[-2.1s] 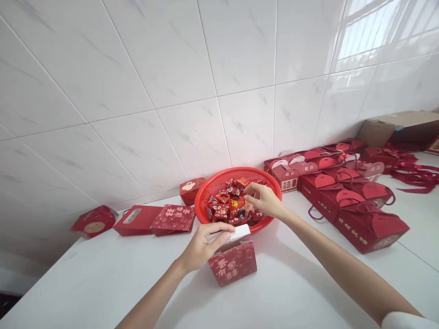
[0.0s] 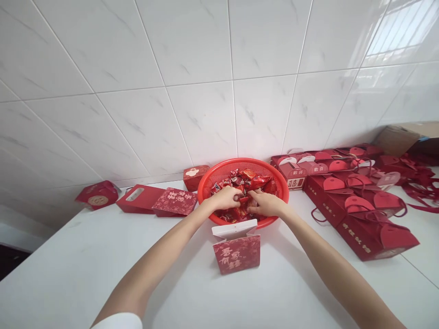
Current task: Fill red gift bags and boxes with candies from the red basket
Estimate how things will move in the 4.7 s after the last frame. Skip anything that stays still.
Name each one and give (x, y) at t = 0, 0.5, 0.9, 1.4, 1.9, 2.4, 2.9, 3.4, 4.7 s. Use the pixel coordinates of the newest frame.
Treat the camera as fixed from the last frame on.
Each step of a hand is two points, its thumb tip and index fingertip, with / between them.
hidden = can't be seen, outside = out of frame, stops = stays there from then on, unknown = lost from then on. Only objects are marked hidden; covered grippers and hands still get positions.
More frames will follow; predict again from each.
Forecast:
red candy packet with yellow print: (239, 195) (239, 195) (239, 195) (239, 195) (239, 195) (239, 195) (239, 194) (241, 183) (247, 182)
left hand: (238, 203)/(241, 202) (245, 196)/(243, 197) (247, 192)/(247, 191) (245, 186)/(241, 195) (240, 179)/(232, 188) (239, 179)/(234, 188) (234, 197)/(232, 199) (237, 181)/(239, 183) (249, 193)/(251, 184)
right hand: (248, 208)/(248, 198) (248, 191)/(261, 195) (248, 188)/(261, 194) (249, 187)/(258, 194) (252, 180)/(255, 187) (254, 179)/(253, 183) (254, 179)/(254, 182) (249, 189)/(251, 191) (255, 177)/(259, 182)

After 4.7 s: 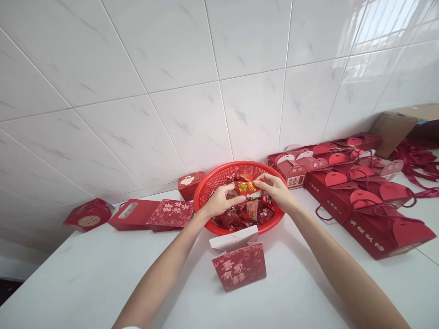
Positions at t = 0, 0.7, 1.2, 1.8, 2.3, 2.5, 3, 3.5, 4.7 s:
red candy packet with yellow print: (245, 187) (254, 178) (251, 191) (251, 190) (250, 191) (246, 207) (245, 216) stops
red candy packet with white dots: hidden hidden hidden hidden hidden (233, 168) (253, 180) (255, 181) (250, 190)
left hand: (248, 199)/(250, 188) (236, 184)/(241, 182) (249, 198)/(242, 203) (243, 192)/(241, 197) (232, 178)/(232, 176) (228, 173)/(233, 169) (245, 183)/(251, 178) (253, 182)/(253, 184) (227, 196)/(233, 185)
right hand: (253, 181)/(258, 185) (251, 190)/(251, 184) (247, 200)/(247, 197) (247, 202)/(248, 196) (245, 200)/(246, 195) (243, 196)/(243, 196) (254, 183)/(249, 185) (252, 183)/(250, 186) (252, 184)/(254, 189)

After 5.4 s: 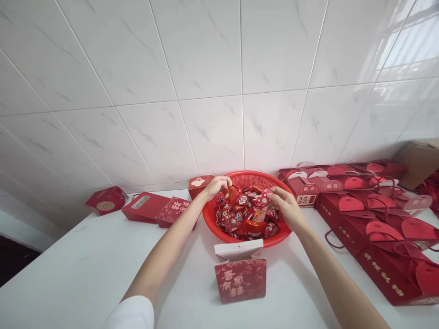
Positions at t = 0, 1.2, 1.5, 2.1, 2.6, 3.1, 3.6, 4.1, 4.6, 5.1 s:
red candy packet with white dots: (262, 199) (263, 199) (262, 196) (265, 193) (269, 192) (270, 193) (274, 190) (275, 184) (273, 196) (271, 196)
left hand: (226, 188)/(231, 187) (241, 208)/(241, 190) (245, 198)/(252, 196) (247, 203)/(247, 202) (248, 208)/(262, 193) (259, 212)/(260, 206) (266, 205)/(270, 200) (262, 206)/(261, 202) (238, 189)/(242, 179) (257, 218)/(265, 213)
right hand: (265, 192)/(269, 197) (263, 194)/(265, 194) (265, 192)/(266, 192) (268, 191)/(269, 189) (272, 190)/(273, 186) (272, 189)/(273, 187) (279, 188)/(279, 184) (280, 188)/(280, 185) (279, 188)/(278, 185) (275, 191)/(275, 187)

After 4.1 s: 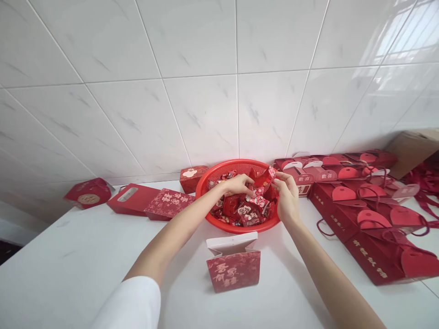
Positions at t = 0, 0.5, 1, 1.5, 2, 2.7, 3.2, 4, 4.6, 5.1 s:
red candy packet with white dots: (270, 175) (268, 187) (266, 188) hidden hidden hidden hidden hidden hidden hidden
small white and red candy: hidden hidden hidden hidden hidden hidden hidden (266, 190) (257, 188) (259, 187)
left hand: (256, 197)/(255, 193) (232, 180)/(235, 170) (251, 209)/(258, 203) (232, 187)/(244, 180) (223, 189)/(236, 181) (228, 206)/(235, 192) (234, 198)/(240, 187) (222, 198)/(229, 197) (233, 197)/(233, 198) (228, 193)/(234, 190)
right hand: (276, 179)/(275, 175) (274, 179)/(273, 176) (270, 181)/(270, 178) (266, 184)/(267, 179) (266, 185)/(267, 179) (263, 187)/(264, 182) (260, 187)/(260, 185) (262, 192)/(274, 196) (252, 189)/(266, 197) (256, 188)/(266, 190)

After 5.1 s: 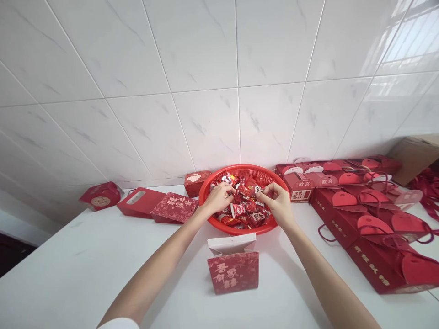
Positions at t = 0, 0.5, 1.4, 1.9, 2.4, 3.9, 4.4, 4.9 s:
red plastic candy basket: (244, 199) (244, 199) (244, 199) (244, 199) (242, 204) (240, 187) (238, 188) (243, 188)
red candy packet with white edges: hidden (236, 188) (237, 184) (226, 193) (226, 193) hidden hidden hidden
left hand: (230, 197)/(236, 195) (235, 194)/(239, 195) (234, 187)/(237, 181) (238, 207)/(242, 207) unknown
right hand: (256, 192)/(265, 194) (258, 190)/(263, 187) (259, 191)/(264, 187) (257, 202)/(254, 197) (255, 226)/(248, 227) (251, 215)/(245, 213) (249, 209)/(244, 208) (249, 210)/(243, 210)

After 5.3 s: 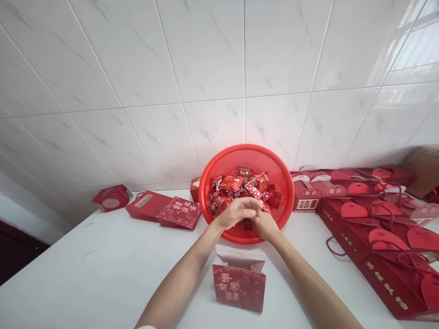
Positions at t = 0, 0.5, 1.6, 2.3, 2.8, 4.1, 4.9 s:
red plastic candy basket: (246, 193) (245, 192) (244, 189) (243, 191) (246, 201) stops
small white and red candy: hidden hidden (263, 201) (263, 199) (264, 192) (254, 204) (254, 201)
left hand: (256, 215)/(262, 211) (234, 196)/(235, 183) (226, 203)/(229, 190) (229, 199)/(227, 189) (225, 188)/(224, 184) (238, 219)/(233, 216) (238, 209)/(242, 203)
right hand: (251, 219)/(247, 218) (252, 216)/(246, 213) (261, 202)/(261, 199) (259, 192)/(260, 192) (263, 192)/(263, 185) (252, 215)/(249, 214) (249, 200)/(252, 204)

